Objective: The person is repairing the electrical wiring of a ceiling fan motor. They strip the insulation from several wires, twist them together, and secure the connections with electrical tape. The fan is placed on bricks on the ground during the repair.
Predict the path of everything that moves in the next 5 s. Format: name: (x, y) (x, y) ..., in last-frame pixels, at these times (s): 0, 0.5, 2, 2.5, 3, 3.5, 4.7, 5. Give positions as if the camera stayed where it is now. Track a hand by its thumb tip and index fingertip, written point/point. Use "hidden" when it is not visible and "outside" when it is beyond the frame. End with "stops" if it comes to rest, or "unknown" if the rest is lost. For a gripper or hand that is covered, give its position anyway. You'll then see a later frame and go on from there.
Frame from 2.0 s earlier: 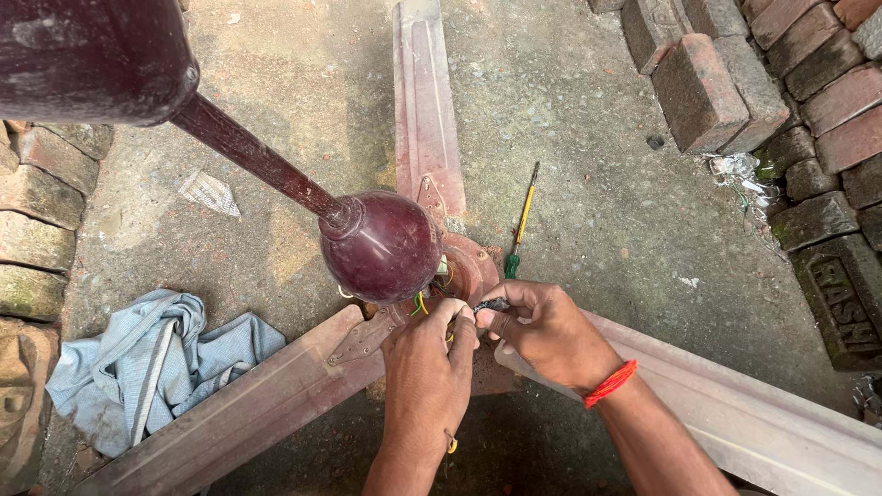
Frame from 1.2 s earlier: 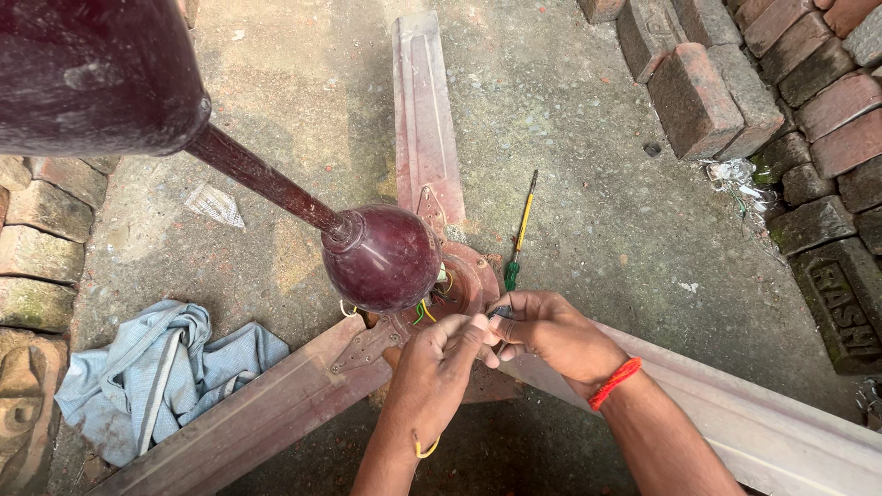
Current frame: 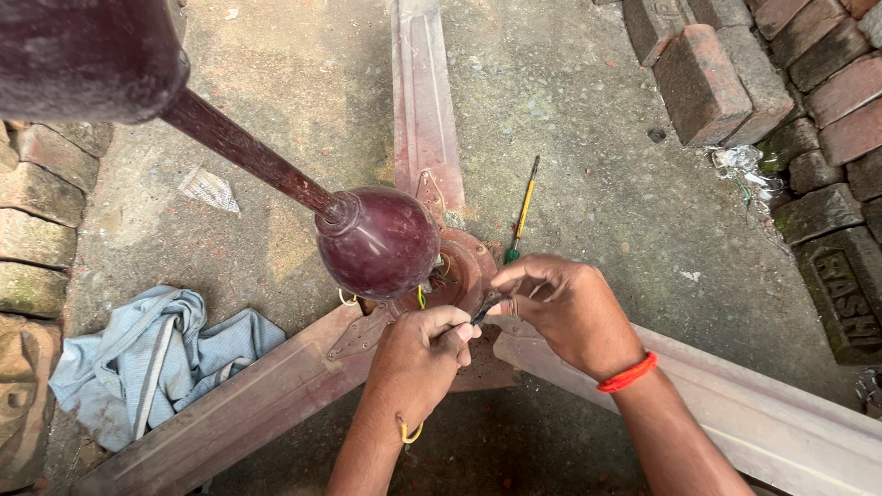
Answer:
black electrical tape strip: (487, 307) (484, 328) (477, 306) (488, 319) (477, 303) (482, 283) (475, 292) (476, 290)
short yellow wire piece: (409, 435) (390, 439) (432, 440) (421, 392) (428, 431) (446, 418) (462, 419) (463, 416)
yellow motor lead wire: (420, 298) (416, 300) (416, 306) (422, 321) (420, 301) hidden hidden hidden
left hand: (466, 334)/(477, 338) (463, 345)/(472, 350) (464, 347)/(461, 332) (409, 323)/(410, 314) (458, 336)/(457, 322) (459, 308)/(450, 302) (465, 308)/(452, 302) (465, 311)/(455, 295)
right hand: (501, 306)/(495, 285) (540, 259)/(536, 257) (481, 316)/(475, 314) (481, 327)/(477, 329) (480, 319)/(467, 317) (489, 297)/(477, 285) (480, 299)/(477, 272) (484, 302)/(481, 268)

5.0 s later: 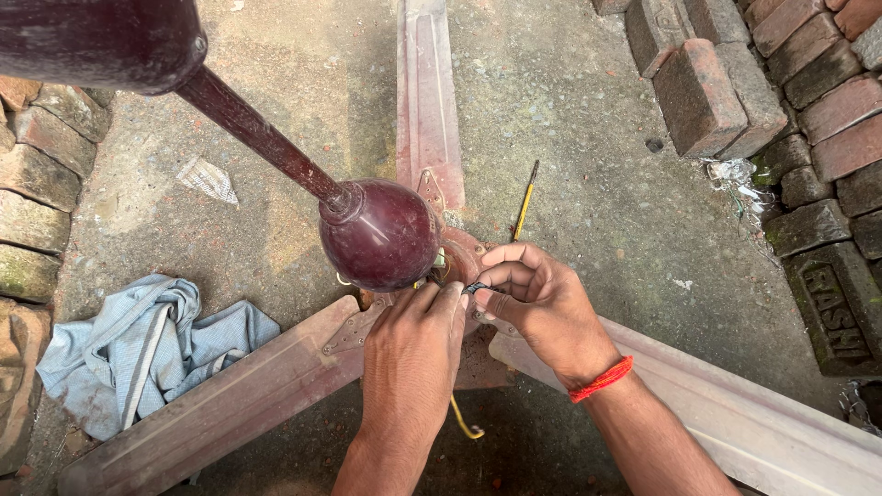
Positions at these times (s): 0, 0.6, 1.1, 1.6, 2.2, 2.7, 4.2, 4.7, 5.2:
black electrical tape strip: (475, 288) (479, 289) (479, 301) (489, 289) (483, 294) (496, 284) (490, 301) (484, 293) (538, 252)
short yellow wire piece: (458, 412) (459, 408) (444, 423) (428, 438) hidden hidden (441, 401) (441, 396) (444, 413)
yellow motor lead wire: hidden hidden (421, 288) (417, 288) hidden hidden (419, 288) (421, 289) (474, 307)
left hand: (464, 307)/(454, 292) (463, 307)/(456, 287) (453, 327)/(462, 316) (454, 329)/(473, 319) (438, 329)/(456, 321) (474, 327)/(473, 309) (453, 308)/(464, 322) (458, 305)/(471, 326) (468, 313)/(482, 322)
right hand: (483, 300)/(481, 266) (486, 302)/(484, 259) (483, 300)/(486, 269) (486, 288)/(496, 258) (602, 221)/(606, 223) (484, 300)/(485, 312) (483, 316)/(483, 318) (485, 306)/(480, 293) (536, 257)/(544, 255)

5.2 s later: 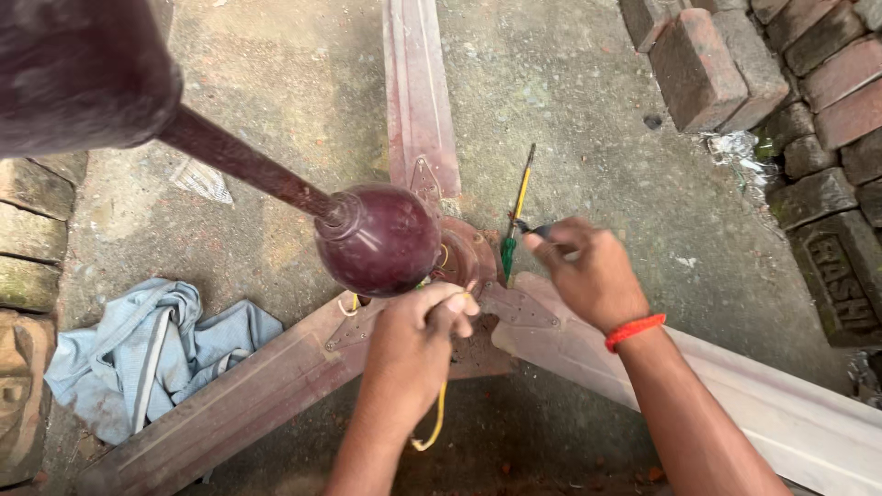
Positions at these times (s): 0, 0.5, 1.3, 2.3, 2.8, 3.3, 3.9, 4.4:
black electrical tape strip: (533, 230) (492, 241) (481, 254) (468, 263) (480, 252) (503, 261) hidden hidden
short yellow wire piece: (442, 395) (442, 370) (440, 356) (445, 370) (449, 361) (445, 358) (446, 350) (457, 328)
yellow motor lead wire: (469, 288) (456, 258) (443, 267) (448, 275) (451, 274) (444, 274) (451, 273) (452, 258)
left hand: (463, 295)/(478, 303) (451, 271)/(459, 274) (447, 281)/(453, 257) (458, 287)/(459, 281) (459, 290)/(451, 265) (449, 287)/(444, 262) (449, 293)/(450, 272) (441, 289)/(454, 254)
right hand: (531, 235)/(540, 233) (498, 275)/(478, 261) (479, 279)/(465, 279) (493, 256)/(483, 229) (501, 264)/(490, 253) (519, 246)/(505, 243) (544, 235)/(526, 263) (490, 246)/(489, 254)

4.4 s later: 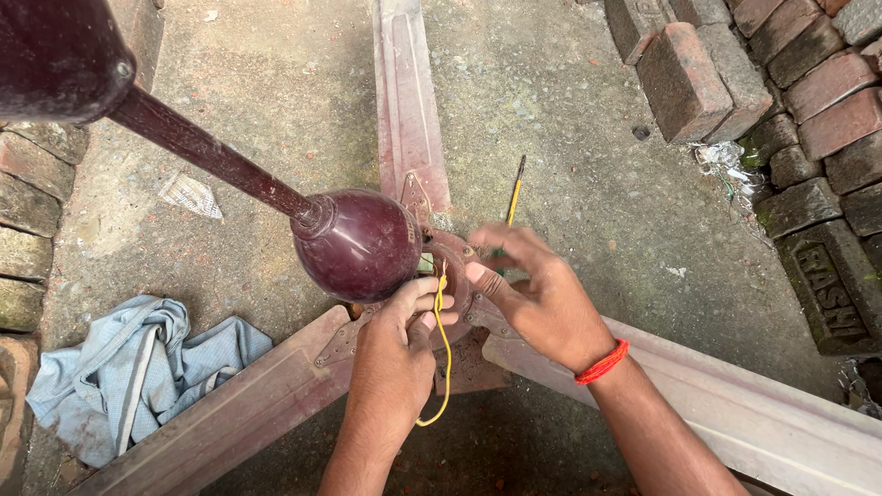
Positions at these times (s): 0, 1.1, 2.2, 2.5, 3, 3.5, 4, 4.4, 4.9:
short yellow wire piece: (448, 353) (445, 303) (443, 301) (448, 308) (445, 305) (449, 301) (449, 303) (438, 296) (443, 297)
yellow motor lead wire: (442, 282) (442, 302) (441, 300) (447, 307) (444, 302) (447, 300) (447, 300) (436, 294) (441, 294)
left hand: (431, 315)/(444, 278) (443, 322)/(446, 298) (437, 310)/(439, 308) (438, 318)/(438, 308) (434, 316)/(445, 302) (443, 314)/(443, 298) (441, 312)/(443, 310) (428, 311)/(433, 302) (432, 305)/(435, 298)
right hand: (479, 270)/(479, 278) (473, 277)/(464, 283) (464, 284)/(456, 291) (460, 297)/(466, 312) (458, 302)/(453, 301) (468, 285)/(466, 300) (462, 299)/(453, 288) (479, 275)/(471, 261) (460, 294)/(452, 301)

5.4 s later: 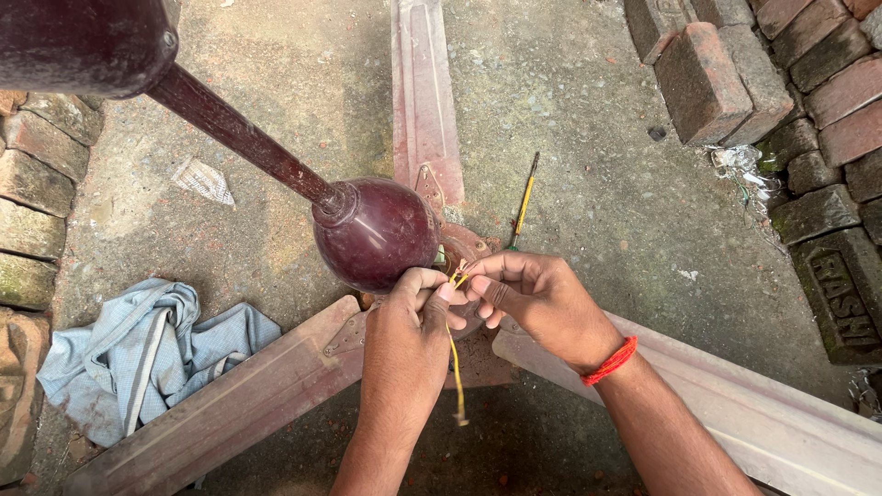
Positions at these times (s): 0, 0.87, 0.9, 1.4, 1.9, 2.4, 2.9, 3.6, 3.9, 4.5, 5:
short yellow wire piece: (455, 351) (475, 294) (483, 290) (500, 274) (474, 360) (507, 278) hidden hidden hidden (526, 254) (526, 254)
yellow motor lead wire: (453, 278) (450, 279) (451, 279) (444, 261) (438, 266) (436, 266) (448, 269) (459, 300) (461, 305) (458, 315) (455, 321)
taped white and yellow wire pair: hidden hidden hidden hidden hidden hidden hidden hidden (344, 285) (349, 294) (385, 315)
left hand: (450, 285)/(456, 283) (455, 292)/(456, 280) (455, 291)/(455, 280) (445, 281)/(445, 269) (442, 290)/(437, 273) (442, 288)/(439, 278) (447, 294)/(444, 274) (421, 330)/(395, 307) (401, 338)/(369, 276) (366, 302)/(323, 267) (382, 317)/(382, 306)
right hand: (482, 290)/(470, 282) (489, 274)/(485, 270) (495, 269)/(491, 264) (547, 241)/(552, 253) (509, 346)/(526, 348) (516, 270)/(526, 282) (504, 275)/(502, 242) (487, 273)/(480, 269) (484, 277)/(475, 274) (476, 299)/(460, 287) (475, 312)/(465, 271)

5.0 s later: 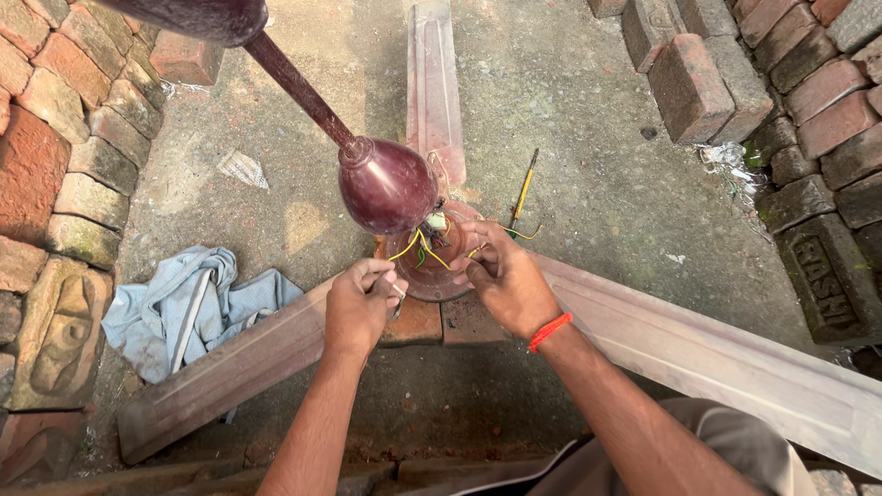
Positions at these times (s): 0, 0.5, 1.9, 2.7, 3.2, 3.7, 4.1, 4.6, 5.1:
yellow motor lead wire: (446, 266) (431, 240) (431, 240) (431, 240) (431, 240) (431, 240) hidden hidden hidden
taped white and yellow wire pair: (393, 276) (409, 267) (436, 254) (430, 254) (451, 239) (437, 243) stops
left hand: (390, 277)/(390, 270) (406, 257)/(406, 247) (423, 279)/(427, 249) (416, 278)/(416, 264) (431, 252)/(433, 246) (427, 246)/(428, 243) (429, 242)/(437, 240) (434, 248)/(440, 234) (433, 249)/(434, 245)
right hand: (465, 265)/(458, 231) (433, 292)/(426, 267) (437, 266)/(427, 266) (441, 259)/(434, 257) (450, 255)/(457, 243) (462, 272)/(440, 238) (451, 267)/(442, 250) (459, 270)/(443, 254) (454, 270)/(439, 247)

